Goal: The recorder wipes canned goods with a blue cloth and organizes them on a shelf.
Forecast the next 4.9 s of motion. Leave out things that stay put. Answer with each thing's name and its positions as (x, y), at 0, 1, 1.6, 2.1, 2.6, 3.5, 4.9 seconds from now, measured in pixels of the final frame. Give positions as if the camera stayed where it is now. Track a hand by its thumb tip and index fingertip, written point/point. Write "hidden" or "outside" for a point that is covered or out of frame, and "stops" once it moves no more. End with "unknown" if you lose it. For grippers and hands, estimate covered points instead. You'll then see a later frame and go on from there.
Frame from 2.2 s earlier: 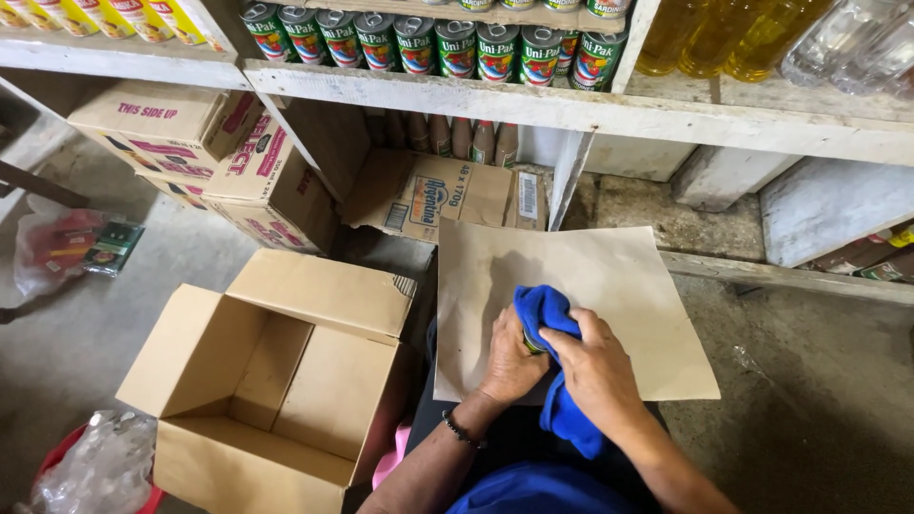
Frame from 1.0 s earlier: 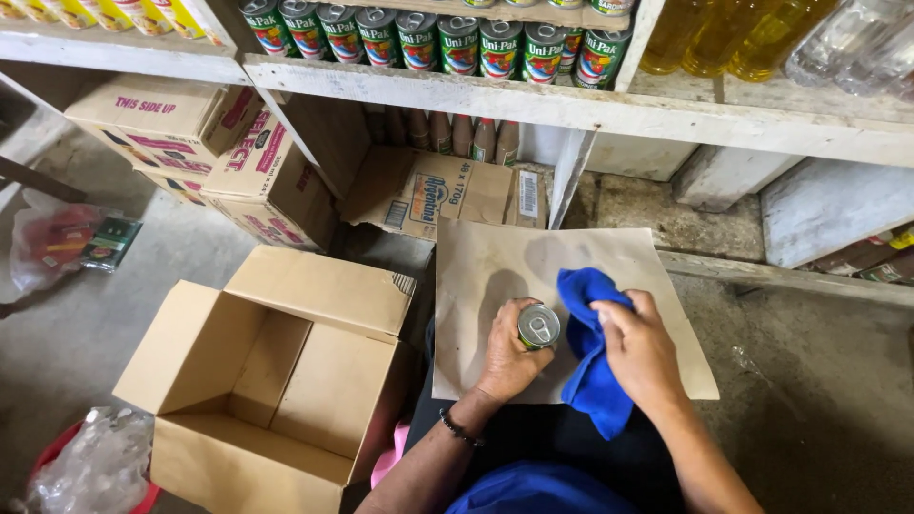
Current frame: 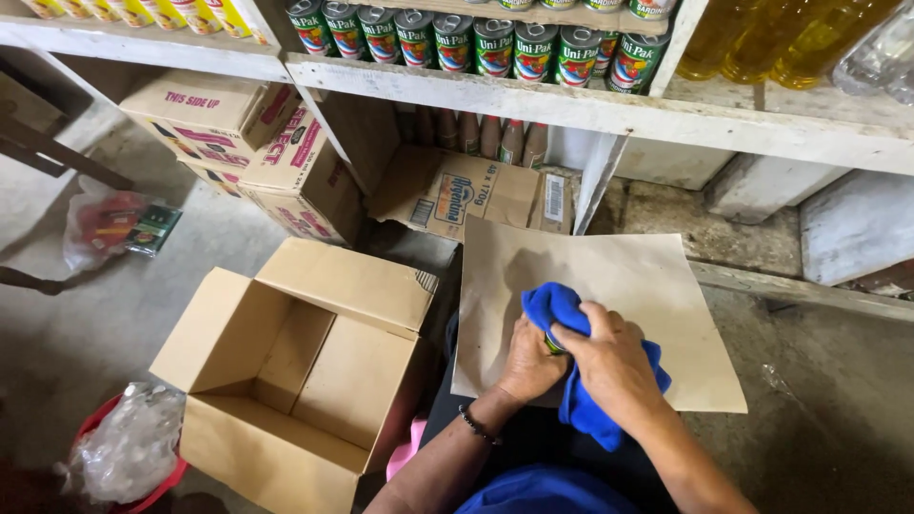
green Uni-Pak sardine can: (551, 344) (560, 340) (517, 334) (526, 338) (564, 279) (589, 292) (534, 345)
blue cloth: (578, 350) (591, 353) (628, 377) (658, 366) (576, 310) (583, 330) (594, 366)
left hand: (569, 353)/(563, 322) (575, 359)/(566, 320) (529, 331)/(515, 295) (488, 302)/(524, 303) (566, 285)/(588, 276) (567, 293)/(585, 293) (510, 311)/(544, 325)
right hand: (578, 348)/(555, 328) (595, 341)/(567, 321) (648, 342)/(643, 322) (683, 318)/(663, 293) (577, 302)/(594, 249) (604, 311)/(619, 262) (635, 336)/(595, 331)

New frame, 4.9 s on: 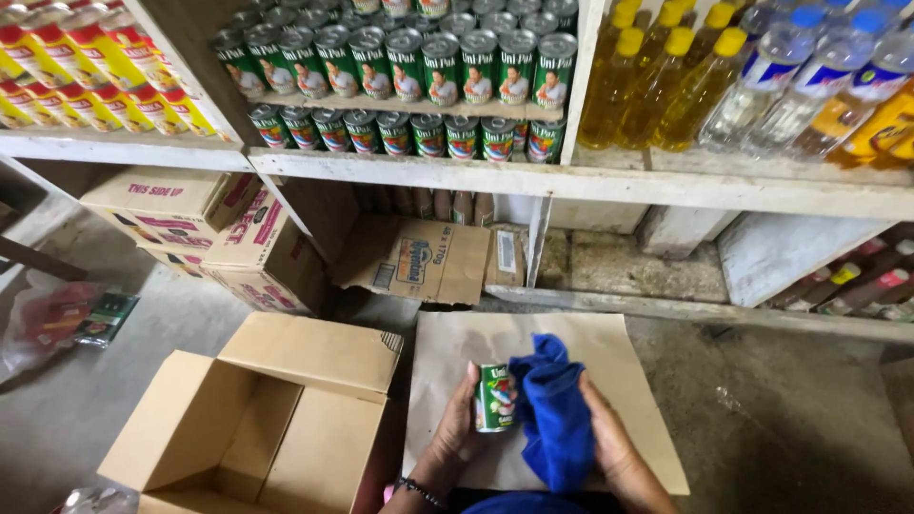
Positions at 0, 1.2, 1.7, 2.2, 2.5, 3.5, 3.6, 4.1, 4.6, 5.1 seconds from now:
green Uni-Pak sardine can: (496, 397) (519, 366) (502, 357) (524, 376) (523, 381) (514, 359) (516, 360) (508, 372) (501, 383) (508, 357)
blue cloth: (554, 411) (548, 359) (576, 375) (544, 355) (542, 336) (604, 335) (594, 342) (514, 369) (540, 358) (530, 396)
left hand: (470, 367)/(503, 376) (504, 338)/(515, 328) (491, 342)/(508, 313) (553, 396)/(546, 366) (543, 394)/(539, 345) (533, 380)/(518, 333) (532, 379)/(517, 333) (528, 383)/(514, 337) (511, 390)/(512, 342) (516, 376)/(507, 340)
right hand: (586, 378)/(551, 377) (561, 357)/(547, 336) (609, 364)/(603, 330) (537, 383)/(542, 338) (535, 355)/(546, 318) (614, 335)/(621, 306) (594, 352)/(618, 296) (526, 405)/(510, 371) (540, 388)/(518, 352) (536, 419)/(520, 387)

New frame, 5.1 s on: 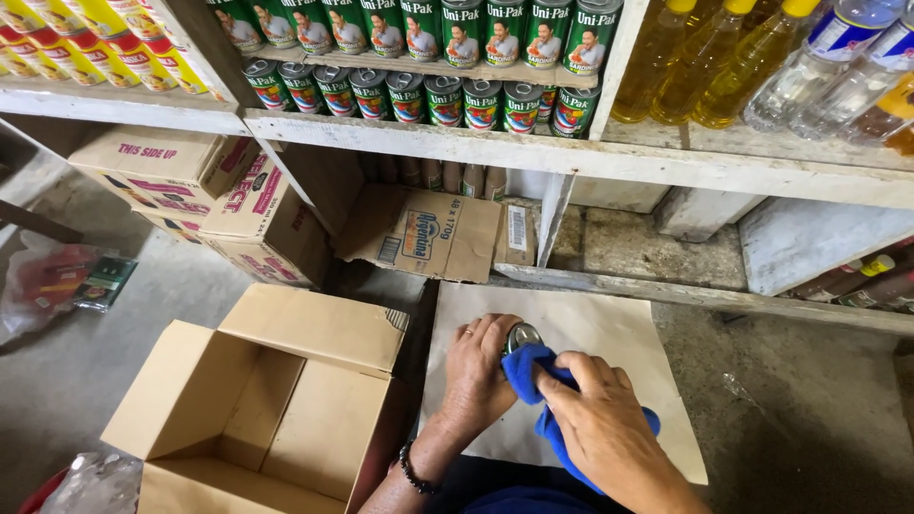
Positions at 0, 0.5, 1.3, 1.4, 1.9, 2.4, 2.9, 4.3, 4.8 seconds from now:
green Uni-Pak sardine can: (521, 341) (512, 353) (520, 346) (520, 347) (523, 352) (524, 344) (518, 342) (482, 348) (475, 321)
blue cloth: (543, 383) (551, 363) (552, 380) (552, 377) (564, 391) (547, 378) (544, 373) (500, 335) (505, 350)
left hand: (529, 361)/(521, 323) (530, 364)/(519, 320) (539, 358)/(526, 315) (540, 358)/(528, 318) (546, 368)/(531, 319) (544, 362)/(529, 320) (534, 361)/(522, 317) (460, 299)/(500, 300) (486, 313)/(485, 304)
right hand: (547, 406)/(532, 373) (556, 383)/(543, 348) (551, 411)/(537, 371) (550, 409)/(538, 370) (567, 416)/(553, 383) (541, 414)/(533, 374) (538, 399)/(529, 365) (508, 329)/(498, 296) (507, 342)/(509, 297)

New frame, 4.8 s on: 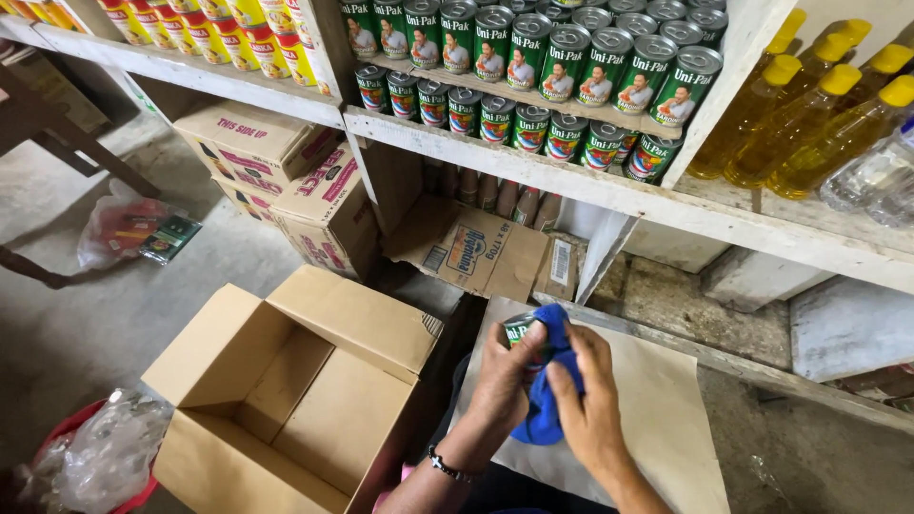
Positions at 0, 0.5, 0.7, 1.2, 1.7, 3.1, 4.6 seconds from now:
green Uni-Pak sardine can: (524, 340) (553, 363) (561, 365) (507, 329) (511, 325) (496, 315) (530, 330)
blue cloth: (548, 374) (574, 391) (581, 390) (541, 412) (573, 384) (556, 397) (563, 370)
left hand: (539, 334)/(533, 326) (538, 329)/(552, 339) (537, 325)/(560, 341) (485, 300)/(517, 302) (479, 292)/(518, 300) (461, 289)/(503, 286) (501, 298)/(531, 307)
right hand: (553, 366)/(560, 324) (584, 354)/(586, 327) (592, 344)/(595, 321) (540, 385)/(539, 359) (589, 361)/(589, 332) (562, 366)/(556, 343) (570, 344)/(574, 338)

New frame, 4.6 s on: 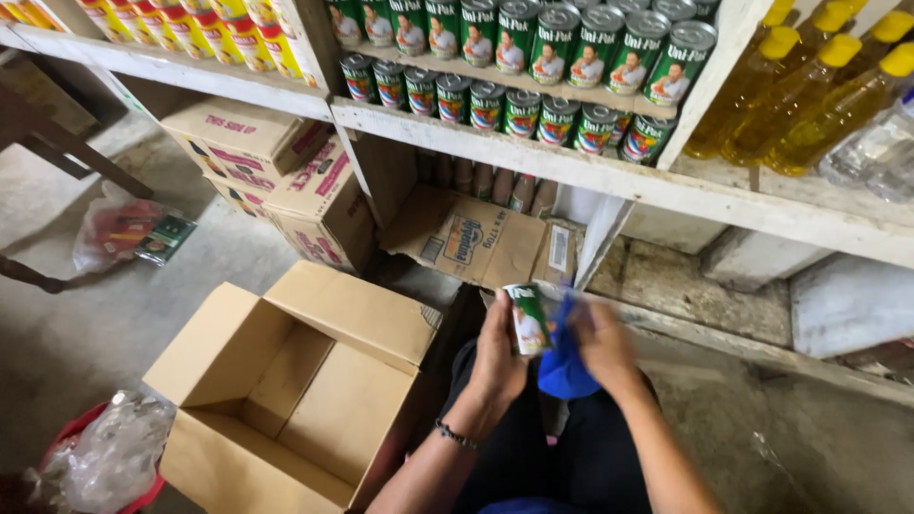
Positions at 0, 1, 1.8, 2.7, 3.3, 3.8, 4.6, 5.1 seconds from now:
green Uni-Pak sardine can: (527, 318) (467, 307) (468, 307) (505, 376) (491, 405) (522, 360) (524, 367) (525, 371)
blue cloth: (563, 357) (581, 399) (575, 344) outside (571, 394) (584, 404) (542, 389) (556, 396)
flat brown cardboard sheet: hidden (546, 348) (523, 320) (548, 439) stops
left hand: (497, 287)/(528, 295) (456, 289)/(462, 293) (455, 291)/(462, 288) (511, 361)/(513, 353) (494, 380)/(492, 375) (491, 323)/(530, 338) (510, 341)/(537, 341) (550, 364)/(537, 342)
right hand: (569, 331)/(573, 325) (547, 397)/(547, 388) (527, 325)/(532, 335) outside (538, 342)/(537, 335) (568, 346)/(564, 337) (523, 359)/(520, 332) (564, 331)/(551, 341)

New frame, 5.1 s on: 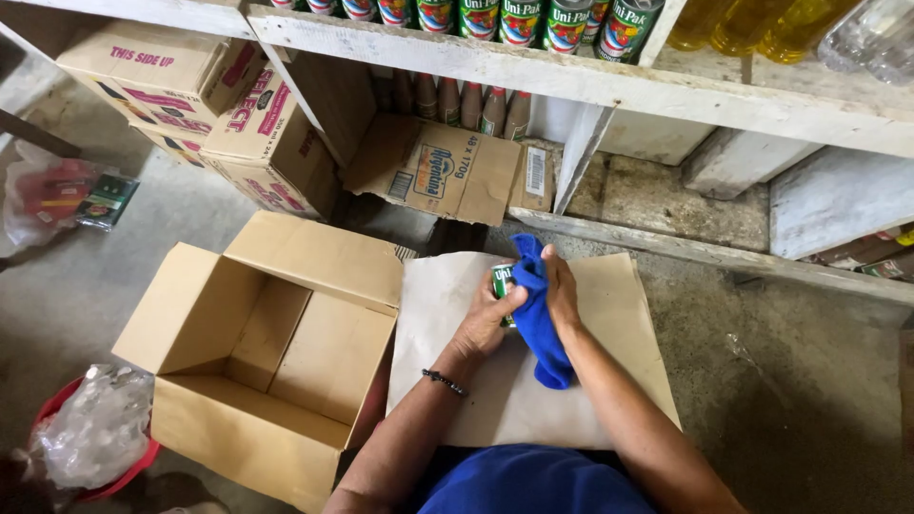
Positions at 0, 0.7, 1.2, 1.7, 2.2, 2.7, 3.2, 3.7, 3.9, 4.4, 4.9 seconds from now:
green Uni-Pak sardine can: (504, 293) (502, 293) (502, 291) (503, 289) (510, 295) (503, 299) (510, 298) (511, 301) (511, 303) (523, 301) (527, 238)
blue cloth: (537, 314) (559, 297) (507, 299) (524, 294) (531, 305) (524, 307) (535, 303) (514, 309) (540, 304) (574, 302) (520, 286)
left hand: (529, 282)/(515, 262) (481, 262)/(510, 267) (488, 264)/(508, 261) (498, 265)/(511, 265) (493, 265)/(511, 266) (499, 267)/(509, 274) (494, 266)/(518, 274) (499, 273)/(519, 271) (496, 268)/(517, 269) (494, 256)/(532, 257) (509, 259)/(526, 234)
right hand: (541, 248)/(529, 260) (553, 251)/(559, 244) (487, 310)/(479, 276) (521, 260)/(520, 247) (533, 267)/(533, 260) (520, 276)/(526, 252) (544, 262)/(539, 267) (494, 301)/(513, 261) (531, 272)/(539, 255) (580, 267)/(576, 265) (510, 330)/(504, 287)

